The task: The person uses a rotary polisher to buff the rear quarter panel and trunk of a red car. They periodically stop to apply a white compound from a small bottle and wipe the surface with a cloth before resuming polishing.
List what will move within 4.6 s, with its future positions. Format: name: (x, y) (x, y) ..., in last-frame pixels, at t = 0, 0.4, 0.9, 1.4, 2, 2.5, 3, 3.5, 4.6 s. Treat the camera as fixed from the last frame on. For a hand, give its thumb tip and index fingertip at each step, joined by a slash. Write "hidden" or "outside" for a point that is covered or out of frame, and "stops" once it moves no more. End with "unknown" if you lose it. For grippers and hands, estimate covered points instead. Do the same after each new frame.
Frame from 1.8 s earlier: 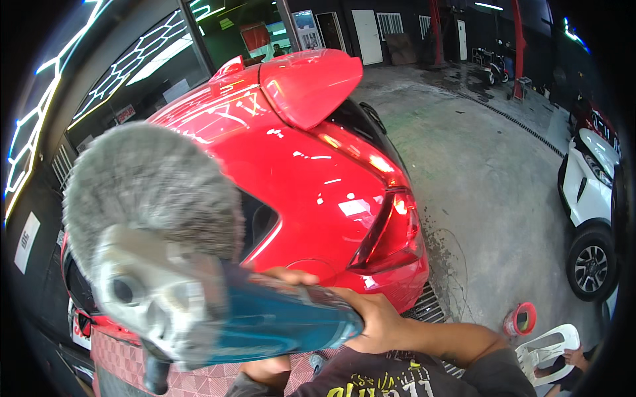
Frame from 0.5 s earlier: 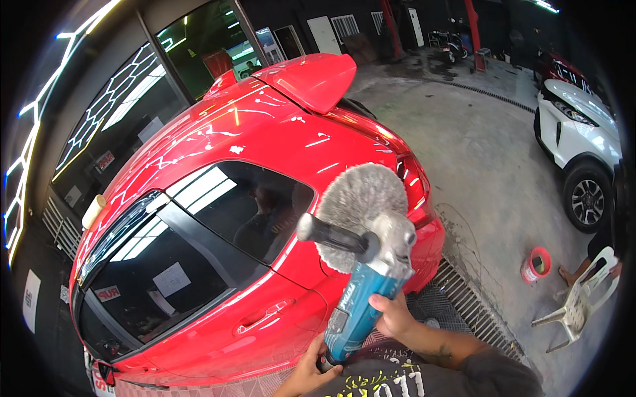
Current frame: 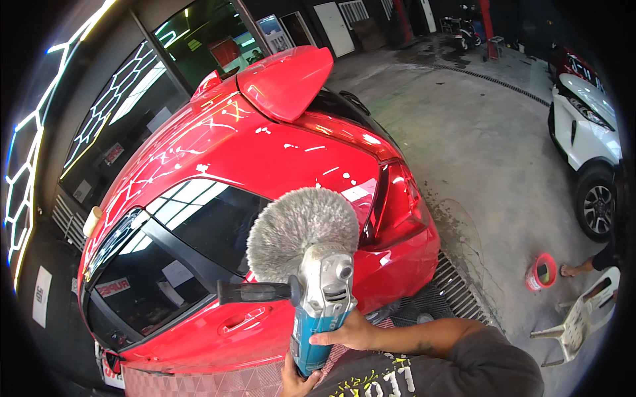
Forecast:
teal rotary polisher with wool pad: (320, 285) (354, 257) (336, 244) (326, 225) (313, 214) (356, 211) (353, 213) (369, 197) (357, 205)
left hand: (320, 371)/(295, 344) (352, 347)/(329, 328) (338, 335)/(321, 321) (333, 324)/(311, 303) (338, 324)/(303, 308) (348, 327)/(319, 304) (348, 327)/(321, 313) (360, 308)/(326, 283) (358, 310)/(329, 286)
right hand: (311, 341)/(305, 310) (352, 301)/(348, 273) (332, 281)/(327, 257) (320, 251)/(329, 225) (312, 233)/(315, 214) (358, 231)/(351, 222) (355, 237)/(346, 227) (380, 219)/(362, 216) (350, 229)/(348, 216)

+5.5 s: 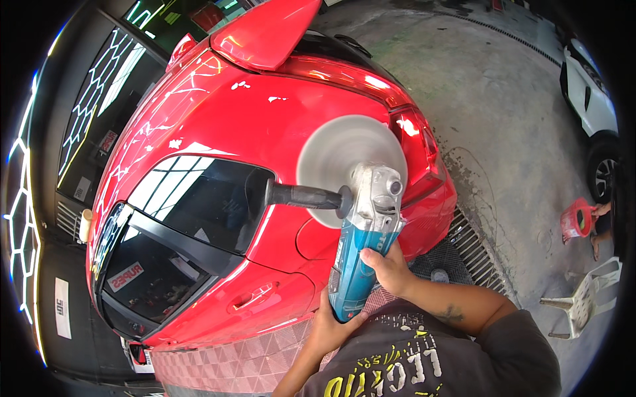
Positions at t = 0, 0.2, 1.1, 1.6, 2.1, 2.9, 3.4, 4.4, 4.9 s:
teal rotary polisher with wool pad: (370, 216) (338, 232) (388, 162) (335, 202) (338, 204) (320, 123) (326, 115) (300, 108) (288, 106)
left hand: (366, 313)/(334, 286) (352, 321)/(317, 298) (419, 265)/(375, 227) (370, 232)/(362, 191) (376, 231)/(367, 185) (359, 112)/(363, 108) (362, 93)/(373, 90) (314, 103)/(345, 92) (320, 102)/(345, 95)
right hand: (359, 254)/(353, 238) (333, 274)/(328, 253) (406, 250)/(401, 200) (392, 267)/(383, 206) (424, 265)/(416, 223) (461, 178)/(429, 161) (483, 156)/(449, 122) (472, 156)/(432, 114) (470, 148)/(429, 120)

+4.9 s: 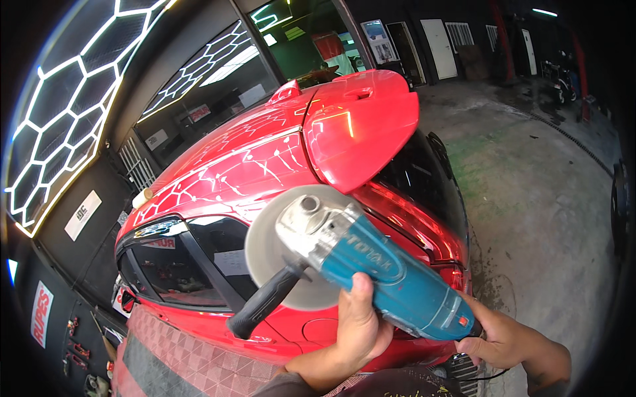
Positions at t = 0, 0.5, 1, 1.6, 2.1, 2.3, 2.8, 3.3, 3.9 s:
teal rotary polisher with wool pad: (333, 252) (349, 247) (314, 262) (341, 244) (320, 257) (304, 279) (397, 318) (320, 301) (313, 271)
left hand: (349, 280)/(386, 258) (378, 265)/(403, 251) (332, 288)/(366, 265) (360, 272)/(381, 255) (335, 284)/(364, 265) (334, 308)/(355, 280) (422, 360)/(428, 327) (340, 345)/(360, 290) (304, 319)/(337, 273)
right hand: (457, 350)/(452, 299) (466, 348)/(456, 300) (443, 358)/(434, 302) (454, 354)/(447, 305) (430, 362)/(427, 307) (416, 372)/(417, 320) outside/(456, 358) (396, 392)/(412, 339) (414, 387)/(412, 325)

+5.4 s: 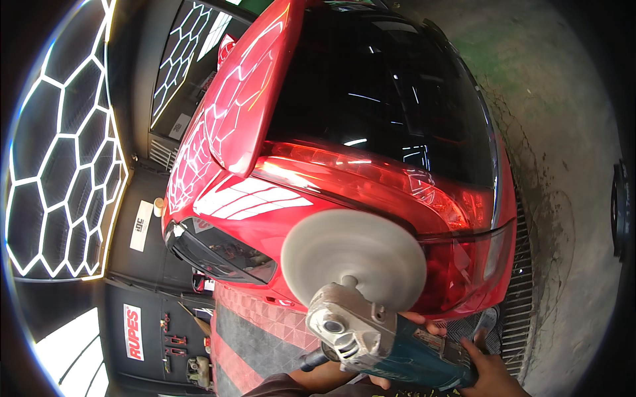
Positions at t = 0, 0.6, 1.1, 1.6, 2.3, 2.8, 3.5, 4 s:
teal rotary polisher with wool pad: (366, 328) (276, 294) (240, 278) (393, 283) (265, 270) (313, 245) (343, 245) (284, 237)
left hand: (380, 388)/(422, 316) (278, 356)/(317, 286) (237, 330)/(274, 270) (363, 368)/(396, 313) (253, 336)/(292, 301) (279, 348)/(319, 296) (316, 363)/(360, 304) (261, 323)/(295, 277)
right hand: (456, 387)/(464, 336) (372, 384)/(383, 326) (319, 373)/(340, 318) (422, 381)/(429, 360) outside/(377, 371) outside/(452, 378) outside outside/(426, 371)

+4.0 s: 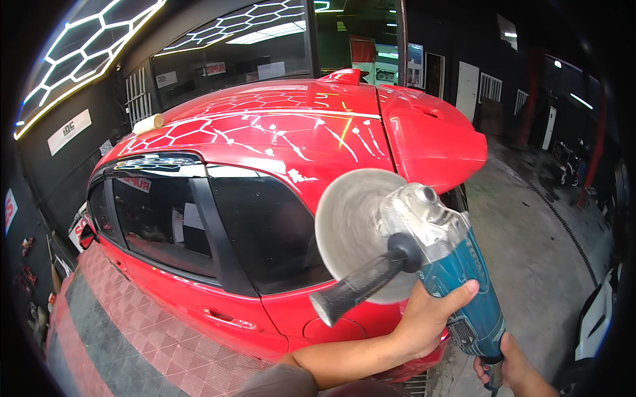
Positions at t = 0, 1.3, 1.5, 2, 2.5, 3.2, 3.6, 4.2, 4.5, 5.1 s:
teal rotary polisher with wool pad: (422, 250) (394, 278) (339, 258) (216, 212) (393, 266) (272, 222) (202, 204) (180, 196) (211, 208) (224, 216)
left hand: (474, 284)/(468, 267) (392, 335)/(410, 303) (336, 316)/(369, 281) (212, 255)/(260, 215) (397, 321)/(412, 286) (255, 274)/(289, 242) (187, 239)/(223, 225) (169, 233)/(213, 211) (202, 247)/(251, 227) (206, 258)/(252, 240)
right hand: (512, 331)/(474, 350) (409, 382)/(395, 375) (384, 367)/(379, 347) (296, 333)/(304, 286) (399, 381)/(391, 380) (301, 350)/(295, 340) (234, 318)/(239, 300) (220, 314)/(238, 278) (253, 328)/(266, 299) (254, 335)/(267, 314)

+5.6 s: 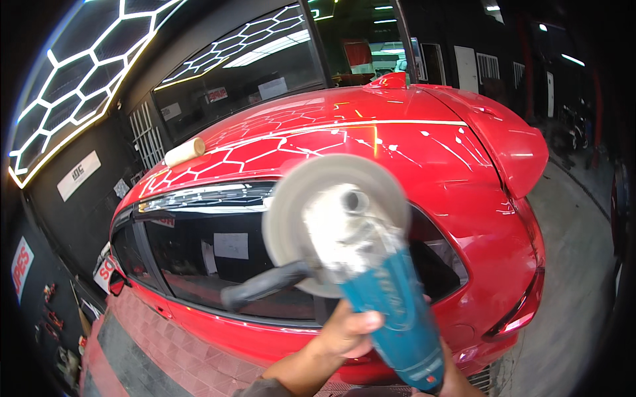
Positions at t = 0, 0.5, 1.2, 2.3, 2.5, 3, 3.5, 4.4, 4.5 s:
teal rotary polisher with wool pad: (360, 258) (419, 267) (351, 260) (341, 256) (425, 268) (300, 247) (413, 250) (493, 176) (490, 167)
left hand: (376, 316)/(403, 272) (437, 327)/(448, 293) (374, 319)/(392, 273) (366, 307)/(392, 275) (447, 325)/(456, 301) (324, 300)/(355, 266) (428, 306)/(445, 273) (520, 177)/(522, 187) (513, 169)/(519, 181)
right hand: (415, 392)/(434, 334) (438, 393)/(448, 361) (413, 388)/(423, 331) (415, 388)/(423, 331) (451, 396)/(448, 370) (393, 381)/(392, 334) (441, 384)/(456, 334) (538, 292)/(516, 290) (537, 288)/(515, 285)

